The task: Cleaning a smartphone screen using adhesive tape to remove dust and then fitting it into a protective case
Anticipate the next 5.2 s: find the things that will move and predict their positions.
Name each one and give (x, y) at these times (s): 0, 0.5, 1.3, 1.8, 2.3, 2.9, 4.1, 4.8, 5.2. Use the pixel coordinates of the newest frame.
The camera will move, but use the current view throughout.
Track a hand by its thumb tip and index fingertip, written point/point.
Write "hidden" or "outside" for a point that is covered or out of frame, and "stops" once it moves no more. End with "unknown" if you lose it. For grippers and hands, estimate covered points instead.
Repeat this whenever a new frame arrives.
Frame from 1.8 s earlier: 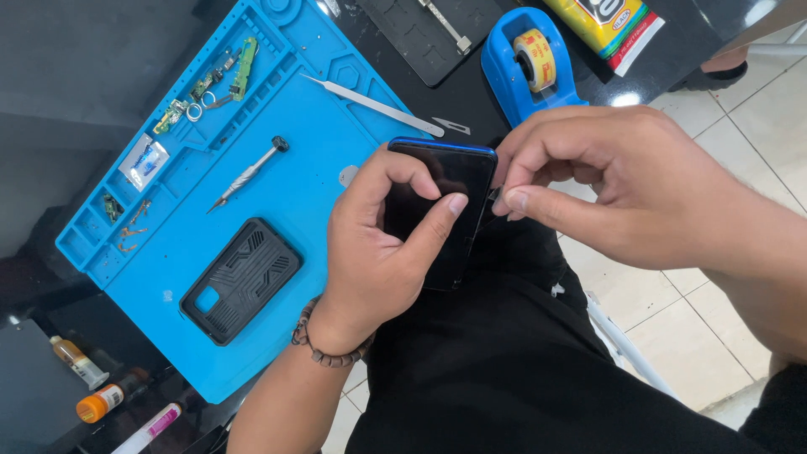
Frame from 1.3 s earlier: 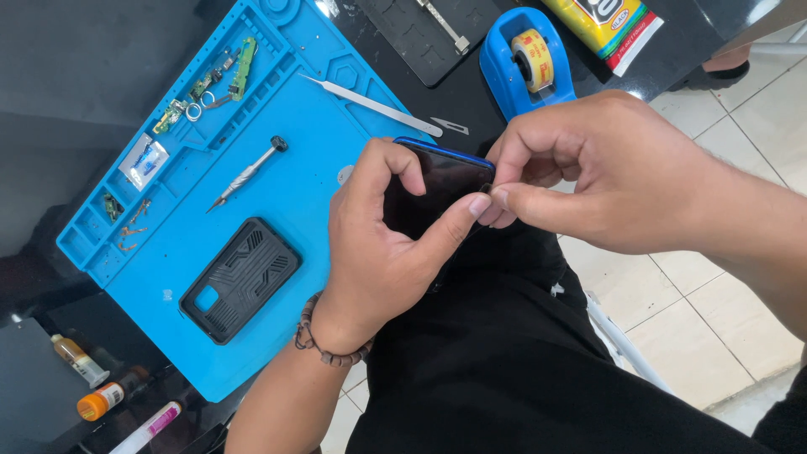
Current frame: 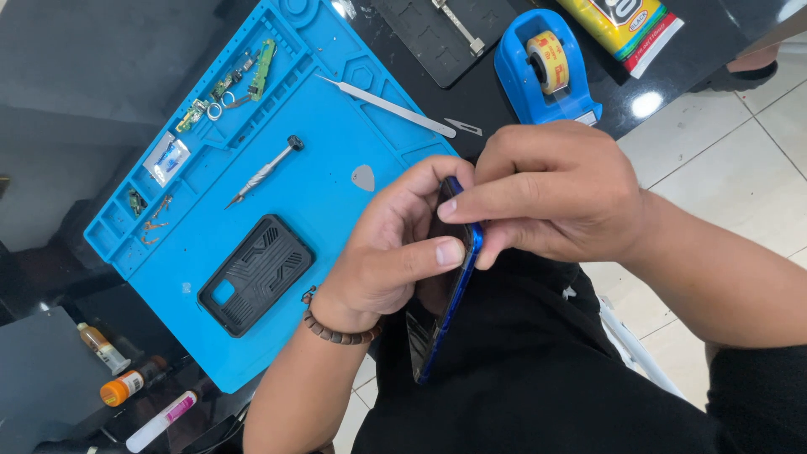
blue smartphone: (441, 280) (435, 273) (449, 165) (527, 111) (527, 110) (527, 115) (395, 126) stops
left hand: (460, 244)/(478, 191) (418, 213)/(443, 176) (476, 241)/(462, 169) (537, 180)/(529, 123) (534, 179)/(530, 121) (534, 179)/(534, 111) (407, 187)/(349, 97) (435, 219)/(355, 98) (441, 222)/(356, 101)
right hand: (475, 259)/(446, 210) (475, 207)/(462, 132) (596, 107)/(565, 22) (584, 111)/(591, 120) (600, 128)/(591, 148) (579, 128)/(593, 149) (520, 200)/(511, 194) (465, 220)/(469, 190) (464, 221)/(471, 198)

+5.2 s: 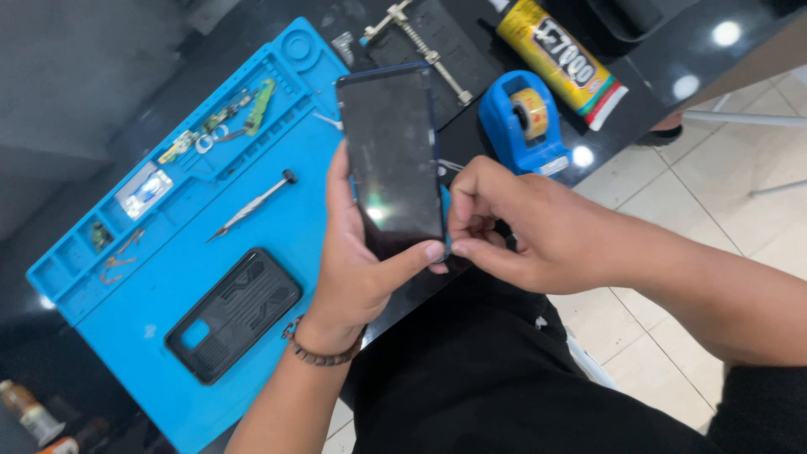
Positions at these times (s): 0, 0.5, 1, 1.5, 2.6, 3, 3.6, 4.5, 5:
blue smartphone: (393, 161) (406, 202) (405, 225) (293, 207) (263, 322) (211, 251) (236, 231) (217, 216) (194, 209)
black protective phone case: (233, 315) (233, 315) (233, 315) (233, 315) (233, 315) (233, 315) (233, 315) (233, 315) (197, 340)
left hand: (441, 247)/(358, 137) (436, 298)/(403, 153) (432, 322)/(392, 165) (390, 277)/(252, 192) (150, 332)/(276, 259) outside/(86, 233) outside/(105, 213) (157, 363)/(134, 365) (132, 387)/(96, 364)
right hand: (460, 246)/(466, 225) (442, 301)/(441, 280) (444, 301)/(429, 285) (426, 291)/(426, 280) (336, 325)/(276, 266) (249, 267)/(189, 209) (270, 275)/(222, 188) (268, 270)/(215, 172) (248, 269)/(194, 176)

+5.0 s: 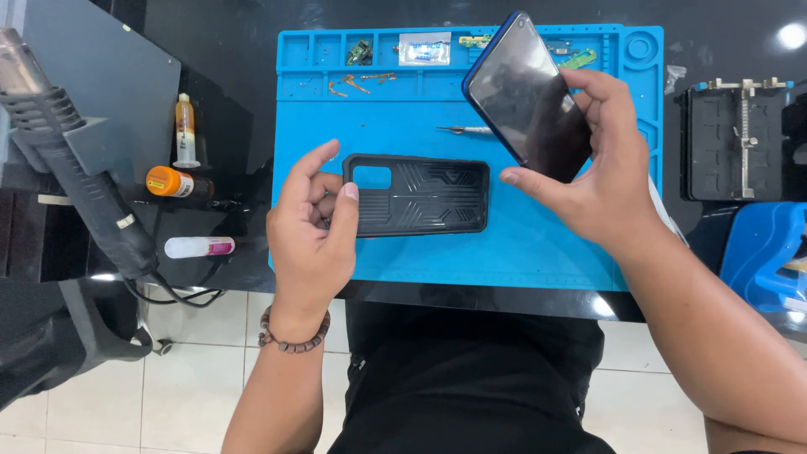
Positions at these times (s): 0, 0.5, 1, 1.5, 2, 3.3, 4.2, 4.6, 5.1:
blue smartphone: (532, 101) (524, 174) (499, 209) (501, 212) (508, 226) (533, 241) (507, 203) (497, 184) (500, 173)
black protective phone case: (415, 195) (470, 231) (472, 237) (480, 244) (505, 224) (527, 232) (500, 204) (492, 186) (502, 177)
left hand: (348, 188)/(337, 148) (410, 211)/(421, 172) (407, 181)/(439, 155) (417, 177)/(444, 146) (436, 182)/(464, 169) (458, 240)/(470, 225) (458, 120)/(488, 109) (473, 162)/(476, 91) (527, 214)/(491, 95)
right hand: (508, 177)/(567, 78) (507, 236)/(555, 139) (485, 256)/(526, 171) (489, 257)/(522, 173) (517, 258)/(537, 189) (617, 221)/(579, 221) (595, 221)/(503, 189) (570, 206)/(499, 164) (585, 259)/(514, 170)

